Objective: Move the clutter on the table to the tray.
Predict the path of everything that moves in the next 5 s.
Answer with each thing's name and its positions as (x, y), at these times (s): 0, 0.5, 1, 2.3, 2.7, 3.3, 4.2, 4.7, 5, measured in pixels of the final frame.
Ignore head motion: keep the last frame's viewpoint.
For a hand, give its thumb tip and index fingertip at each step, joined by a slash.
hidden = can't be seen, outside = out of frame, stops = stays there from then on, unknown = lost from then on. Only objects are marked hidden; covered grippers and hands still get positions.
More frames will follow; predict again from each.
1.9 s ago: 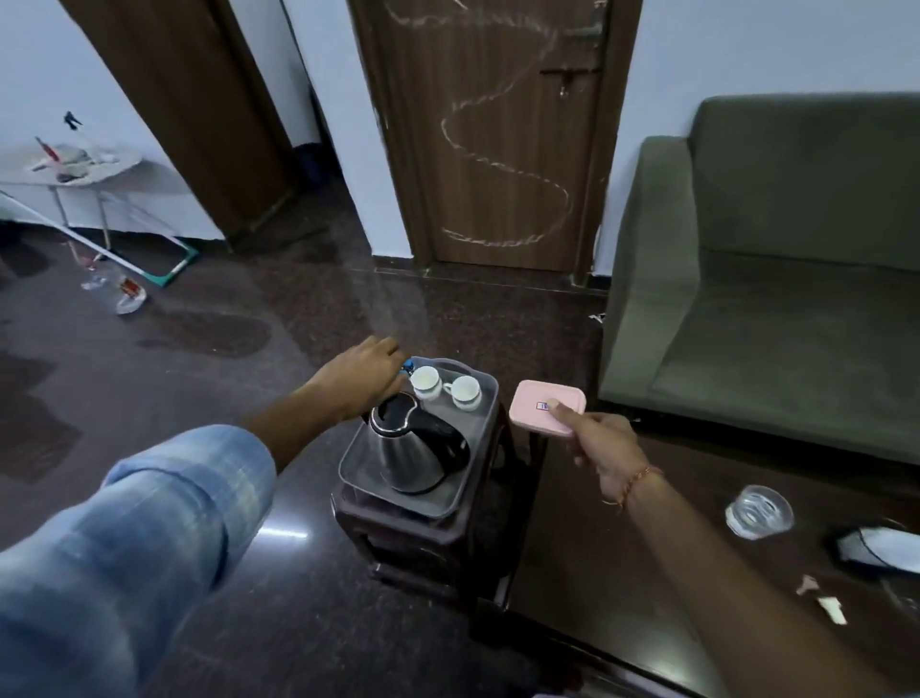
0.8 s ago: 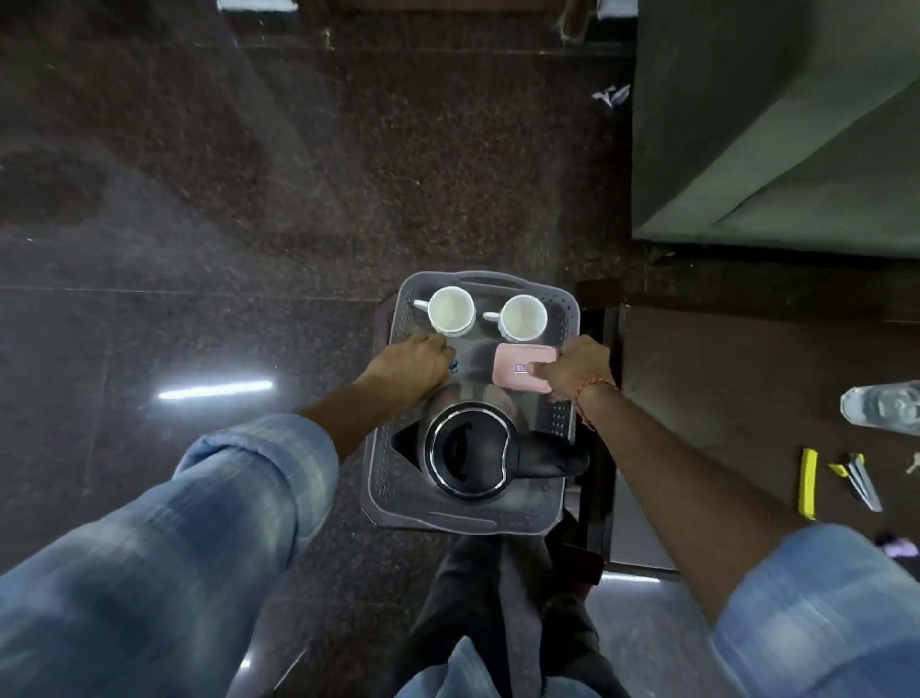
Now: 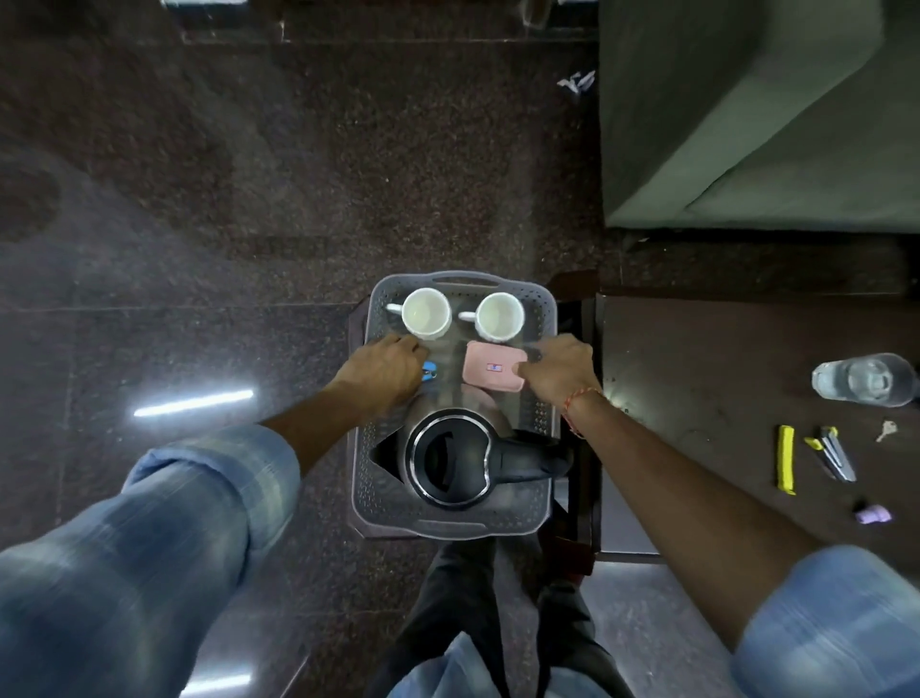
clear pouch with blue zipper: hidden outside outside outside outside outside outside (542, 634) (489, 564)
left hand: (417, 371)/(418, 353) (754, 365)/(751, 347) outside outside outside outside outside (463, 633)/(464, 640) (423, 542)/(429, 553)
right hand: (515, 364)/(526, 351) (901, 513)/(895, 521) outside outside outside outside (800, 683)/(793, 694) (614, 598)/(601, 590) (544, 555)/(538, 540)

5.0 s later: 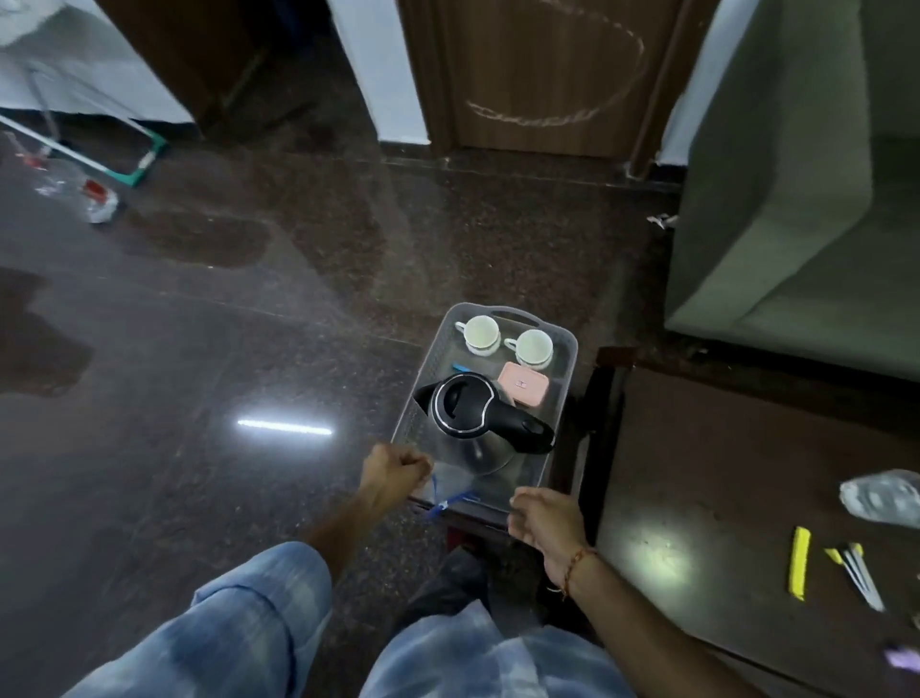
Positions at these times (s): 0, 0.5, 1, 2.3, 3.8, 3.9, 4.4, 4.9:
clear pouch with blue zipper: (469, 494) (436, 474) (444, 478) hidden (448, 477) stops
long yellow clip: (799, 561) (799, 561) (799, 561) (799, 563) (449, 346) (455, 355) (480, 384) (477, 372)
bunch of yellow-tipped pens: (857, 574) (857, 574) (857, 574) (873, 576) (514, 357) (512, 358) (506, 369) (525, 370)
left hand: (427, 466)/(429, 474) (424, 447)/(411, 459) (401, 463)/(415, 463) (835, 580)/(803, 568) (434, 341)/(436, 330) (440, 350)/(442, 341) (457, 369)/(462, 363) (513, 339)/(513, 340)
right hand: (512, 503)/(512, 495) (470, 506)/(477, 483) (469, 496)/(475, 478) (884, 602)/(893, 593) (525, 375)/(523, 363) (523, 374)/(523, 361) (519, 388)/(525, 378) (654, 453)/(667, 441)

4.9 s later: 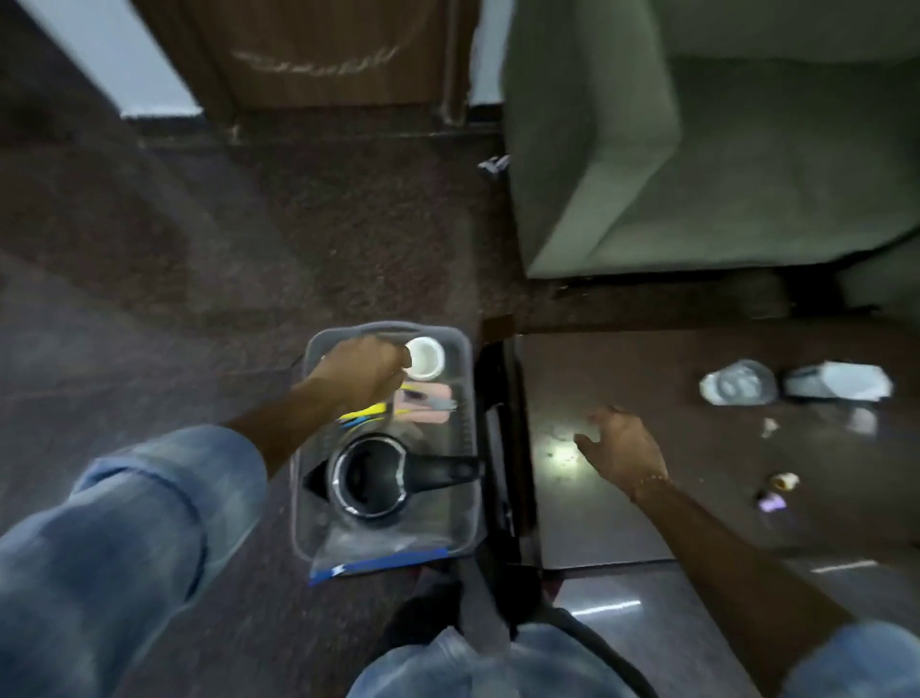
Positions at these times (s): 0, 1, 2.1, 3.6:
small metal key: (769, 426) (786, 430) (803, 469) (738, 457)
small white bottle: (783, 482) (785, 482) (801, 488) (732, 448)
left hand: (401, 372)/(401, 370) (794, 436)/(787, 425) (775, 444)/(778, 444) (712, 456)/(714, 457)
right hand: (578, 440)/(583, 420) (806, 489)/(810, 473) (815, 483)/(820, 480) (753, 448)/(756, 448)

